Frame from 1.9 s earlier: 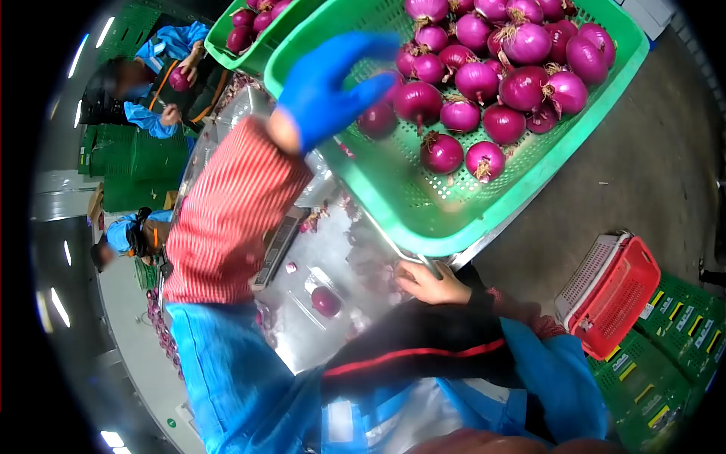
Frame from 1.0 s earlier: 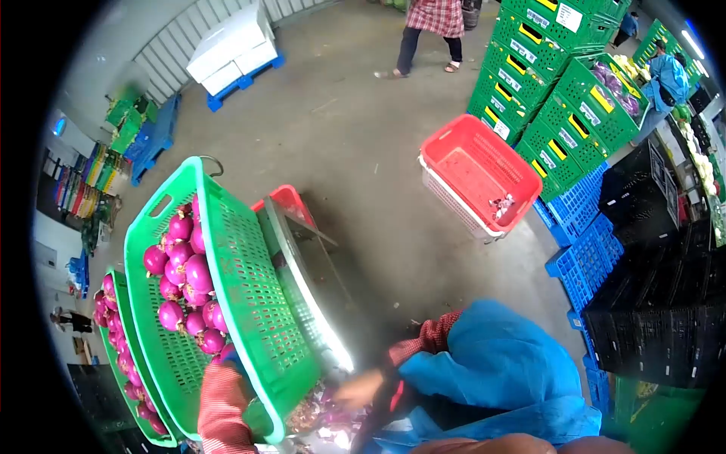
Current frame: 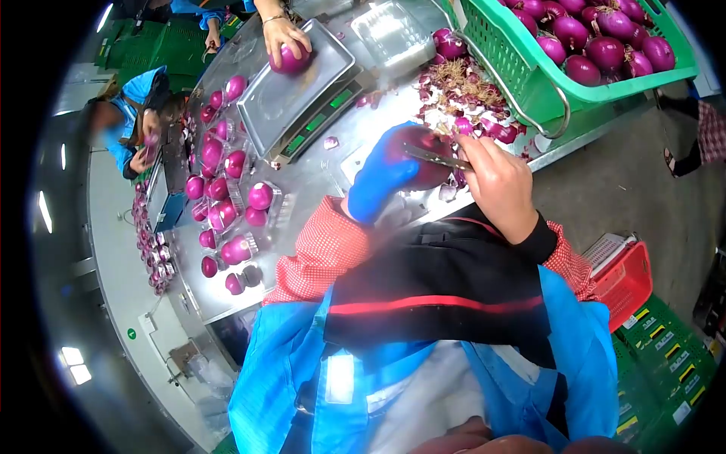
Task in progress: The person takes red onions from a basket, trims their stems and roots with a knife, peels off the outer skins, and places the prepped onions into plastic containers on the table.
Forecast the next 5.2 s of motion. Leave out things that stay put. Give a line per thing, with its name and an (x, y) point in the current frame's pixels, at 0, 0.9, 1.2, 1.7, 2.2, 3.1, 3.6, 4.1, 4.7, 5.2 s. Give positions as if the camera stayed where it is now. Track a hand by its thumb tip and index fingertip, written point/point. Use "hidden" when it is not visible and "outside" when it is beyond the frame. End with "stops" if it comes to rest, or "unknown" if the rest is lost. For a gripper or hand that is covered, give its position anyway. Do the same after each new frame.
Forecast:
small paring knife: (437, 158) (460, 124) (446, 152) (484, 122) (441, 141) (476, 151) (426, 153) (492, 148) (434, 162) (427, 139)
dark red onion: (420, 158) (424, 150) (426, 156) (425, 156) (402, 158) (402, 208) (400, 155) (388, 163) (406, 203) (417, 175)
left hand: (412, 162)/(424, 130) (435, 168)/(404, 120) (447, 180)/(408, 122) (442, 186)/(417, 122) (386, 156)/(403, 139) (387, 171)/(422, 165) (422, 174)/(392, 126) (389, 177)/(380, 126) (396, 180)/(429, 179) (419, 178)/(422, 144)
right hand: (469, 167)/(465, 144) (456, 143)/(440, 136) (468, 166)/(470, 142) (476, 141)/(461, 134) (429, 172)/(431, 140) (485, 160)/(479, 144) (454, 163)/(453, 148) (498, 159)/(495, 139) (446, 165)/(435, 153) (429, 175)/(432, 131)

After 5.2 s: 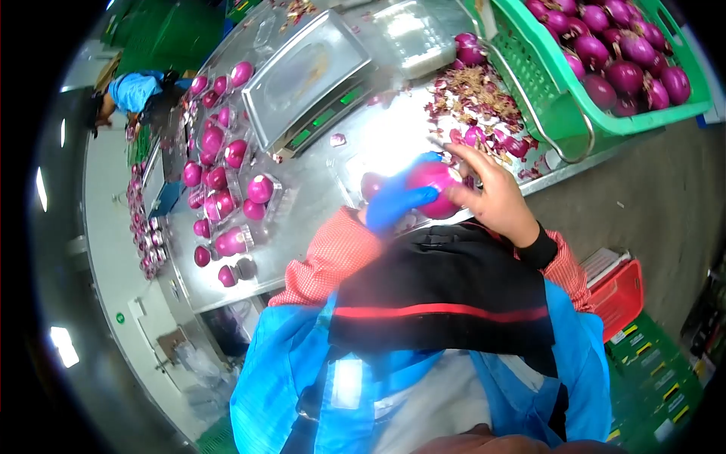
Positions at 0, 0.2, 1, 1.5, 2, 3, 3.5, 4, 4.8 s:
small paring knife: (448, 152) (427, 154) (404, 138) (394, 131) (304, 130) (348, 151) (354, 149) (442, 144) (485, 152)
dark red onion: (434, 190) (436, 184) (367, 169) (387, 165) (277, 153) (192, 133) (184, 139) (184, 139) hidden
peeled dark red onion: (373, 186) (373, 186) (373, 186) (377, 201) (273, 193) (199, 137) (194, 136) (194, 136) hidden
clear plastic container: (365, 177) (365, 177) (365, 177) (373, 189) (265, 182) (195, 136) (189, 140) (189, 140) hidden
clear plastic container: hidden hidden hidden hidden hidden hidden (385, 33) (416, 36) (395, 98)
left hand: (436, 192)/(439, 155) (411, 181)/(427, 172) (366, 217)/(358, 198) (364, 210)/(360, 204) (263, 192)/(268, 184) (200, 143)/(201, 150) (235, 61)/(240, 55) (429, 71)/(424, 68) (426, 79)/(413, 80)
right hand: (447, 190)/(453, 144) (435, 201)/(437, 155) (385, 167)/(381, 144) (401, 153)/(403, 145) (300, 151)/(301, 143) (347, 168)/(352, 167) (348, 166)/(349, 167) (433, 162)/(430, 159) (477, 162)/(474, 156)

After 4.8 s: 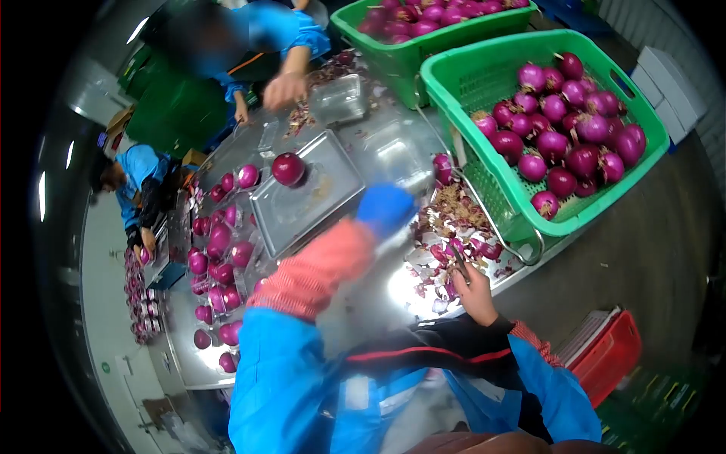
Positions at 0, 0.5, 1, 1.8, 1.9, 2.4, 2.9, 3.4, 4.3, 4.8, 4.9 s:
small paring knife: (461, 264) (469, 268) (503, 263) (494, 275) (495, 274) (468, 254) (422, 294) (434, 308) (456, 250) (487, 283) (460, 271)
clear plastic container: (386, 221) (371, 278) stops
large red onion: (505, 146) (505, 146) (509, 136) (518, 108) (506, 108) (425, 277) (400, 297) (403, 325) (416, 305) (413, 297) (412, 293)
left hand: (410, 209)/(400, 210) (442, 189)/(447, 158) (535, 163)/(523, 153) (513, 105)/(514, 93) (483, 95)/(483, 85) (388, 269)/(406, 248) (413, 306)/(412, 277) (400, 319)/(409, 298) (411, 320)/(409, 270) (418, 315)/(408, 264) (411, 298)/(406, 260)
right hand: (455, 274)/(452, 268) (462, 274)/(463, 266) (501, 266)/(500, 256) (488, 277)/(489, 269) (486, 275)/(485, 265) (449, 278)/(437, 255) (447, 296)/(437, 281) (449, 298)/(441, 284) (443, 268)/(443, 264) (459, 310)/(459, 307) (446, 297)/(455, 277)

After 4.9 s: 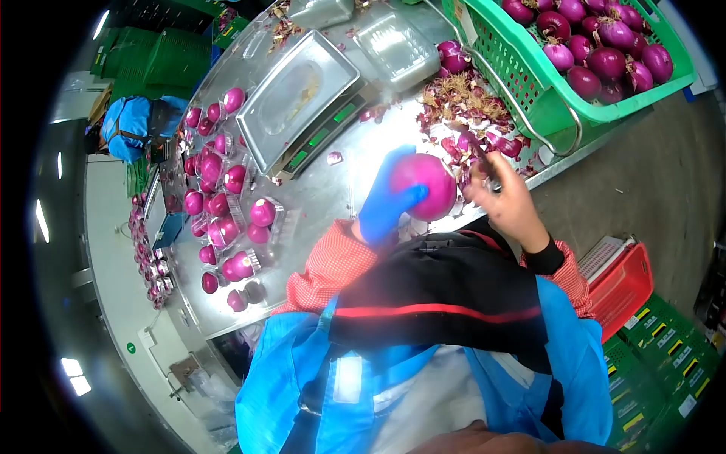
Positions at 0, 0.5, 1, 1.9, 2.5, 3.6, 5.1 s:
small paring knife: (480, 157) (467, 153) (440, 184) (456, 173) (487, 156) hidden hidden
clear plastic container: (369, 187) (369, 187) (369, 187) (369, 187) (369, 187) (370, 207) (376, 196)
large red onion: (422, 187) (424, 167) (427, 194) (428, 172) (385, 181) (357, 192) (360, 191)
left hand: (422, 189)/(412, 147) (404, 182)/(422, 150) (408, 169)/(436, 163) (431, 181)/(422, 139) (407, 200)/(379, 153) (350, 203)/(352, 198) (360, 202)/(356, 191)
right hand: (465, 189)/(474, 166) (463, 174)/(457, 181) (470, 175)/(458, 155) (476, 185)/(478, 160) (475, 173)/(474, 159) (367, 206)/(365, 181) (364, 186)/(366, 177)

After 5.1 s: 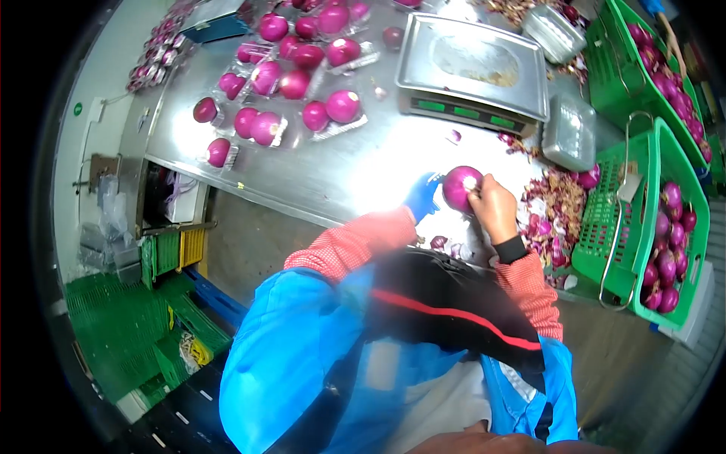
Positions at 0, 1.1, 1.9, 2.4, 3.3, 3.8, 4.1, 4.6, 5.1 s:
small paring knife: hidden (483, 179) (544, 240) (550, 253) (553, 264) (560, 279) (567, 287) (592, 279) (574, 269)
clear plastic container: (456, 199) (286, 28) (301, 38) stops
large red onion: (463, 188) (300, 29) (307, 43) stops
clear plastic container: (569, 132) (569, 132) (576, 133) (591, 144) (525, 207) stops
bright purple onion: hidden hidden (628, 240) (628, 240) (628, 240) (655, 251) (673, 259) (602, 249) (574, 261)
left hand: (441, 190)/(445, 178) (298, 48)/(284, 45) (558, 158)/(558, 150) (573, 171)/(563, 159) (657, 253)/(668, 255) (626, 247)/(625, 243) (664, 272)/(679, 250) (607, 262)/(612, 223) (577, 280)/(586, 237)
right hand: (475, 192)/(483, 187) (466, 190)/(466, 198) (533, 239)/(525, 246) (539, 255)/(534, 249) (540, 274)/(546, 263) (557, 284)/(562, 272) (566, 289)/(560, 290) (588, 290)/(600, 280) (574, 285)/(591, 272)

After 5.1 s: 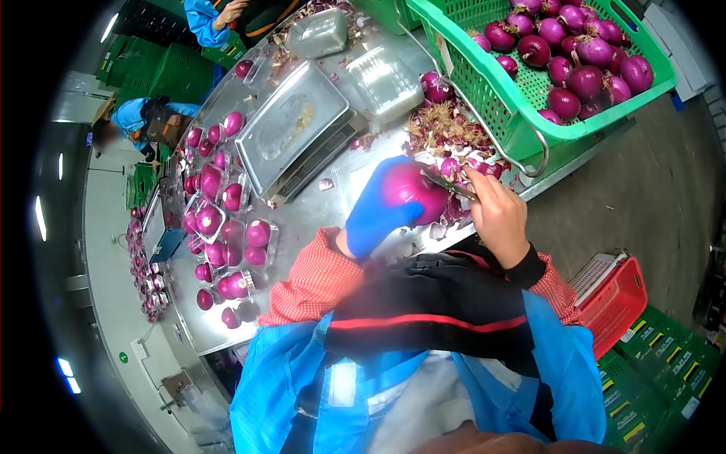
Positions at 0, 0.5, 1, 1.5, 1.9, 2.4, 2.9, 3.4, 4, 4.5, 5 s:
small paring knife: (450, 186) (464, 208) (449, 189) (463, 159) (454, 180) (451, 194) (425, 191) (459, 178) (469, 184) (490, 185) (509, 187)
bright purple onion: (414, 193) (424, 189) (422, 187) (430, 194) (420, 188) (419, 207) (402, 190) (378, 188) (380, 206) (380, 206) hidden
left hand: (421, 209)/(411, 159) (438, 216)/(414, 158) (435, 214)/(416, 156) (425, 217)/(442, 172) (415, 194)/(420, 164) (418, 217)/(422, 177) (418, 208)/(398, 164) (395, 205)/(367, 169) (466, 22)/outside (488, 58)/(481, 53) (483, 48)/(477, 43)
right hand: (473, 196)/(470, 169) (445, 205)/(448, 193) (450, 194)/(456, 179) (457, 179)/(451, 170) (445, 196)/(449, 171) (474, 188)/(466, 171) (451, 197)/(446, 176) (461, 193)/(463, 179) (470, 195)/(472, 182) (511, 185)/(512, 177) (511, 192)/(511, 185)

